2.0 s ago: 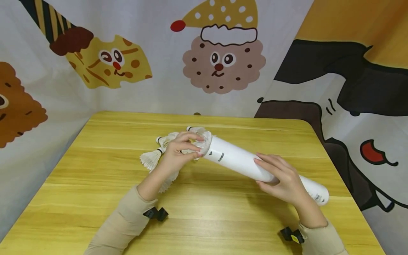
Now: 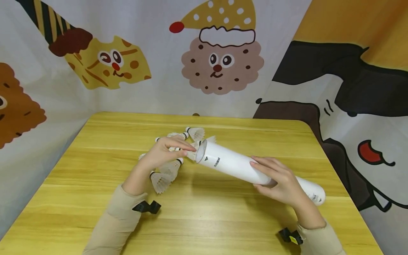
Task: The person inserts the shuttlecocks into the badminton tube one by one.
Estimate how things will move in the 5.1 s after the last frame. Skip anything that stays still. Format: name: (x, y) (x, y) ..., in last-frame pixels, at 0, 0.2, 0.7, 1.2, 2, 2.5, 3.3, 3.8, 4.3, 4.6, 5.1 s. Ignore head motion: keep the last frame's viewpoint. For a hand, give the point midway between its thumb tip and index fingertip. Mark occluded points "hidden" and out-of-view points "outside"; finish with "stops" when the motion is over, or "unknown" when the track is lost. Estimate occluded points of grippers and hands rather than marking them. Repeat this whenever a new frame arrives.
white feather shuttlecock: (143, 157) (143, 157) (143, 157) (143, 157) (151, 160) (146, 157) (168, 150) (188, 152) (193, 158) (194, 161) hidden
left hand: (192, 153) (180, 145) (155, 146) (143, 150) (145, 156) (140, 151) (161, 143) (182, 144) (197, 150) (201, 153) (203, 158)

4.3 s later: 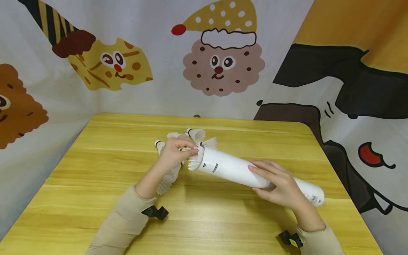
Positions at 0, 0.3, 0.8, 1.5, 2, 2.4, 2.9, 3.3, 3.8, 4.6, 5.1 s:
left hand: (198, 151) (202, 154) (204, 159) (206, 155) (205, 153) (185, 143) (167, 144) (166, 147) (162, 147) (155, 139) (160, 138)

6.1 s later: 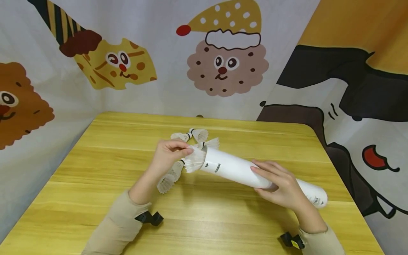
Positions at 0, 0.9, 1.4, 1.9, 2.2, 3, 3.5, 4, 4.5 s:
white feather shuttlecock: (195, 159) (197, 167) hidden hidden hidden hidden hidden hidden hidden
left hand: (191, 150) (201, 159) (201, 161) (192, 149) (177, 137) (172, 135) stops

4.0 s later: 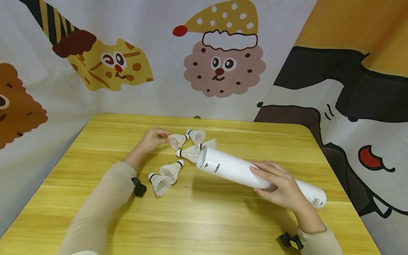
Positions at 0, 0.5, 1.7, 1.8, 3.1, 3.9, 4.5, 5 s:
white feather shuttlecock: (177, 141) (177, 143) (171, 143) (172, 145) (190, 167) (193, 170) hidden hidden
left hand: (172, 137) (171, 138) (161, 137) (162, 139) (186, 158) (199, 164) (202, 159) (198, 150)

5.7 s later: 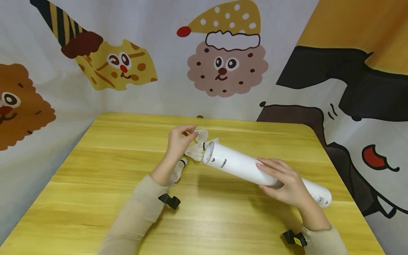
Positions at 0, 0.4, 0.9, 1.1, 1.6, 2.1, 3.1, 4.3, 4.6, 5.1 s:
white feather shuttlecock: (201, 135) (201, 135) (200, 136) (201, 135) (200, 136) (200, 131) (198, 128) (202, 150) (206, 151) (208, 155)
left hand: (198, 130) (201, 129) (202, 132) (202, 132) (197, 131) (195, 127) (192, 120) (198, 142) (206, 146) (212, 152)

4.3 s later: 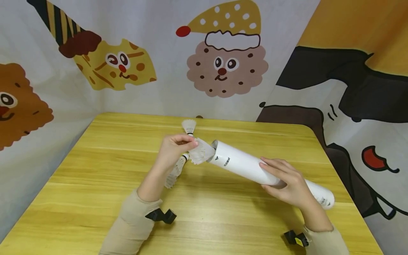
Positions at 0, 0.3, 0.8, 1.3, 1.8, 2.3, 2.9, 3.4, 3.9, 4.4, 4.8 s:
left hand: (198, 143) (206, 147) (211, 153) (212, 155) (210, 153) (194, 136) (183, 122) (185, 119) (186, 123) (183, 128) (182, 127)

